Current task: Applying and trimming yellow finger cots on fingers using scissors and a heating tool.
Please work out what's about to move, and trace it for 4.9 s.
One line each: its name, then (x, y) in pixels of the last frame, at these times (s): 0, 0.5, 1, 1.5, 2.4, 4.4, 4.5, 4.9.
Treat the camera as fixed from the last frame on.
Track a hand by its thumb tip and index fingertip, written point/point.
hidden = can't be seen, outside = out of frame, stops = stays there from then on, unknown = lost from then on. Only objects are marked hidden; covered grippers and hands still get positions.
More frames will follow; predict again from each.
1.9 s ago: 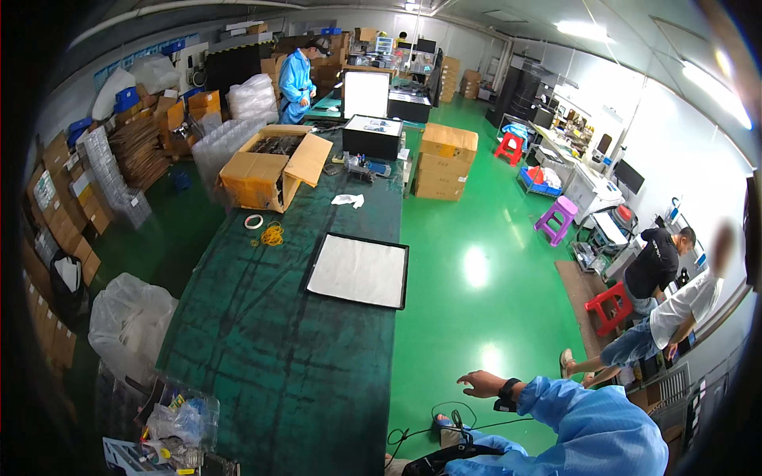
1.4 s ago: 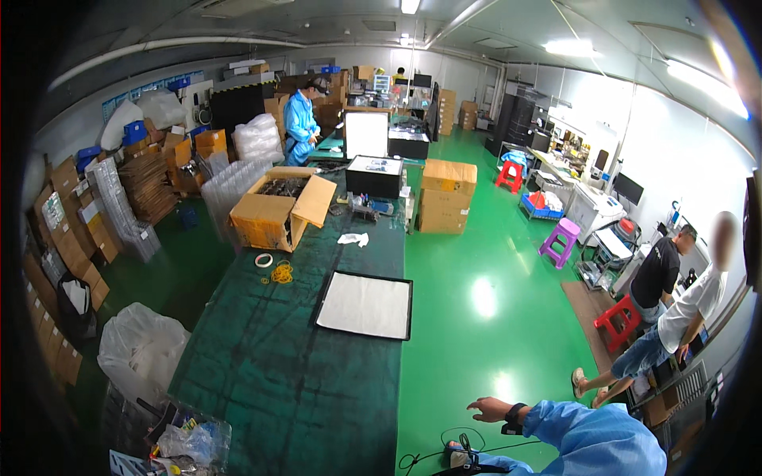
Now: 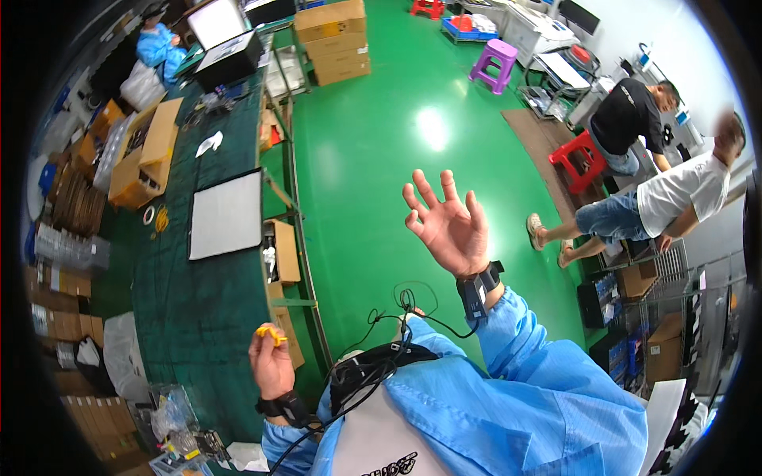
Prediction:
bunch of rolled yellow finger cots: (272, 336) (310, 279) (300, 273) (320, 267) (388, 271) hidden hidden hidden
left hand: (265, 332)/(267, 326) (306, 277)/(308, 271) (298, 270)/(300, 266) (318, 263)/(321, 258) (385, 277)/(390, 262) (357, 269)/(363, 267) (358, 270)/(364, 269) (357, 275)/(360, 271)
right hand: (471, 190)/(446, 170) (502, 235)/(502, 198) (571, 210)/(605, 166) (457, 189)/(474, 139) (384, 249)/(361, 252) (370, 275)/(369, 268) (369, 275)/(369, 269) (364, 280)/(362, 272)

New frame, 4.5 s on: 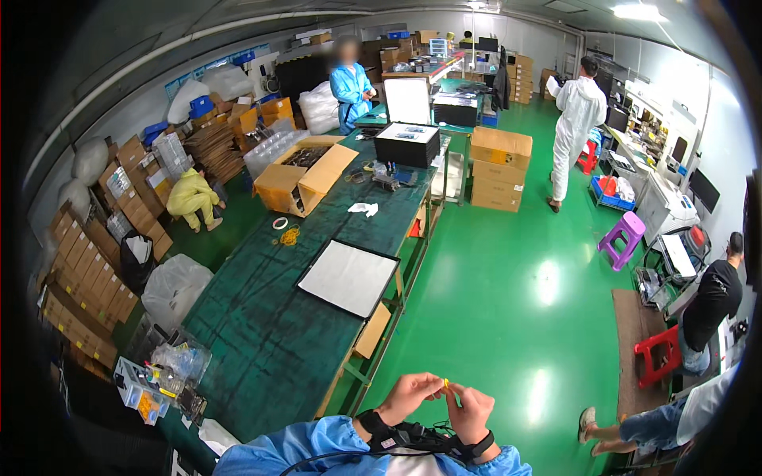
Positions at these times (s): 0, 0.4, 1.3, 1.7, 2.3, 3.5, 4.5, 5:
bunch of rolled yellow finger cots: hidden hidden (452, 407) (450, 406) hidden hidden (498, 385) (508, 407)
yellow finger cot: (445, 382) (439, 382) hidden hidden (431, 377) hidden hidden hidden
left hand: (441, 383)/(445, 384) (438, 386)/(441, 384) (447, 403)/(454, 408) (441, 407)/(447, 408) (423, 392)/(440, 367) (366, 328)/(388, 310) (411, 313)/(400, 265) (414, 370)/(429, 366)
right hand: (447, 390)/(451, 386) (441, 392)/(445, 386) (445, 400)/(449, 377) (437, 402)/(433, 389) (420, 390)/(414, 383) (509, 320)/(505, 308) (516, 369)/(504, 355) (513, 391)/(505, 390)

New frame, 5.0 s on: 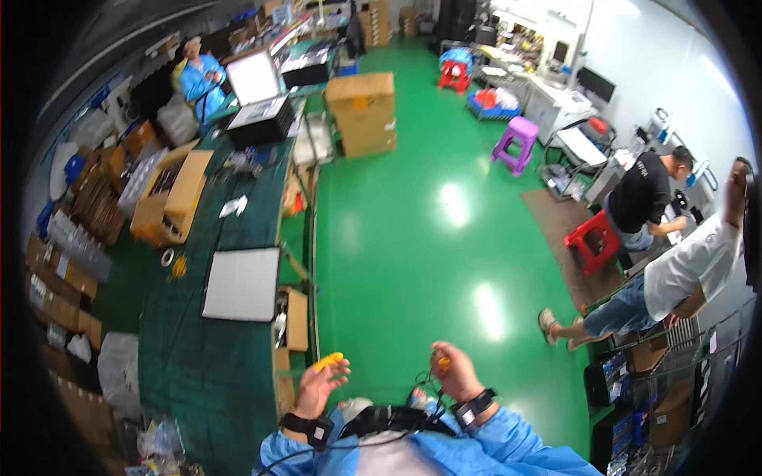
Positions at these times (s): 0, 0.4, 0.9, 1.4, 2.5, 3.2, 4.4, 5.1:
bunch of rolled yellow finger cots: (443, 362) (411, 329) (370, 284) (380, 257) (387, 248) hidden hidden hidden
yellow finger cot: hidden hidden hidden hidden (408, 237) hidden (417, 257) (416, 264)
left hand: (324, 364)/(340, 352) (361, 320)/(390, 315) (362, 265)/(388, 267) (378, 245)/(399, 249) (393, 232)/(403, 233) (398, 234)/(397, 227) (397, 265)/(411, 257) (388, 272)/(405, 258)
right hand: (440, 344)/(431, 345) (360, 338)/(361, 327) (376, 297)/(375, 277) (390, 266)/(392, 257) (411, 234)/(409, 232) (401, 244)/(401, 240) (408, 261)/(408, 257) (408, 265)/(408, 261)

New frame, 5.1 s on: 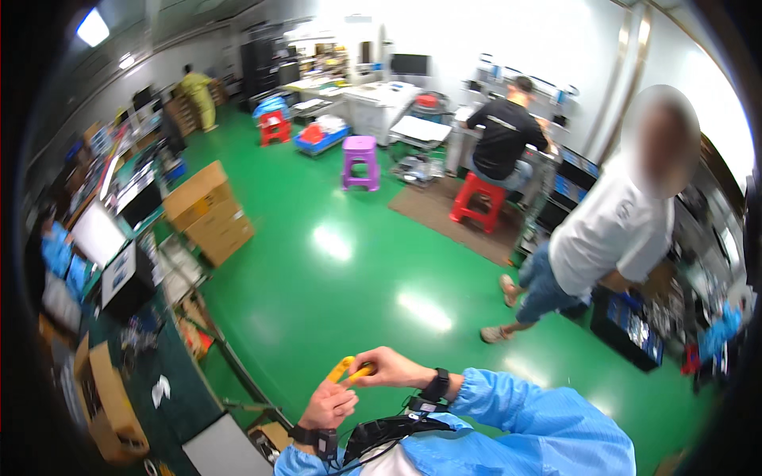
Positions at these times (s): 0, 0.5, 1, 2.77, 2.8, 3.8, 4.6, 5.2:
left hand: (344, 398)/(347, 375) (351, 389)/(353, 370) (349, 376)/(354, 360) (311, 341)/(273, 286) (313, 338)/(274, 283) (299, 311)/(309, 311) (306, 345)/(312, 331) (313, 353)/(320, 343)
right hand: (356, 380)/(352, 376) (359, 379)/(355, 372) (359, 372)/(355, 356) (384, 294)/(396, 232) (385, 293)/(397, 235) (385, 291)/(390, 271) (451, 219)/(459, 228) (422, 189)/(401, 171)

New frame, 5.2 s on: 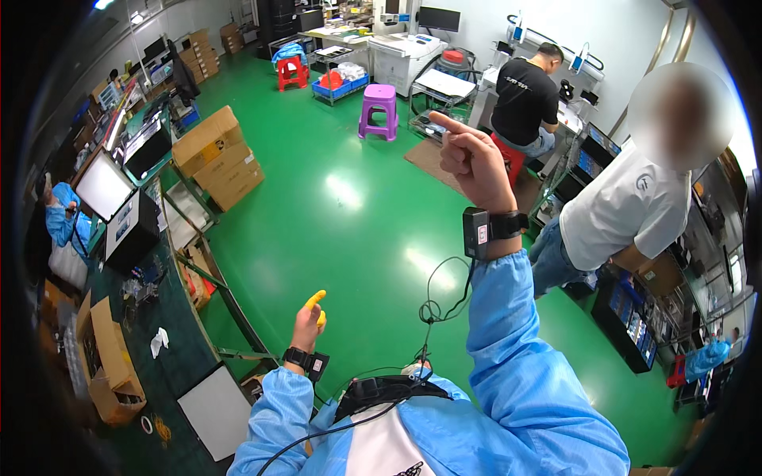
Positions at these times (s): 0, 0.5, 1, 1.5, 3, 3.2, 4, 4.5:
left hand: (315, 305)/(324, 294) (318, 308)/(326, 299) (324, 313)/(327, 306) (336, 290)/(354, 292) (340, 304)/(340, 298) (326, 302)/(325, 302) (344, 313)/(345, 306) (345, 317)/(351, 313)
right hand: (452, 138)/(430, 116) (380, 204)/(359, 195) (358, 230)/(341, 224) (345, 321)/(338, 315) (351, 306)/(347, 301) (337, 317)/(334, 306) (349, 328)/(339, 315) (346, 340)/(336, 322)

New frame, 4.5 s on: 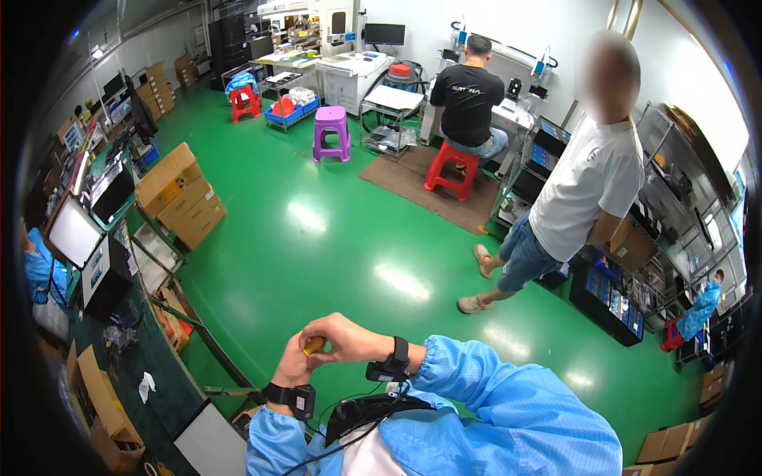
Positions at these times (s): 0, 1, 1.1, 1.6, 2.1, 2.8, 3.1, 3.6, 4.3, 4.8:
yellow finger cot: hidden hidden (311, 331) (310, 328) (301, 325) (311, 334) (326, 342) (324, 340) (332, 337) hidden
left hand: (312, 340)/(317, 335) (260, 326)/(298, 310) (262, 327)/(293, 311) (299, 332)/(296, 315) (293, 327)/(294, 313) (293, 337)/(296, 320) (301, 347)/(306, 326) (296, 341)/(310, 325) (298, 335)/(314, 321) (309, 332)/(326, 318)
right hand: (315, 361)/(302, 345) (311, 345)/(308, 337) (313, 335)/(313, 328) (314, 330)/(312, 324) (314, 329)/(305, 321) (314, 336)/(308, 326) (321, 351)/(316, 344) (322, 350)/(318, 342) (319, 351)/(316, 344) (325, 349)/(324, 342)

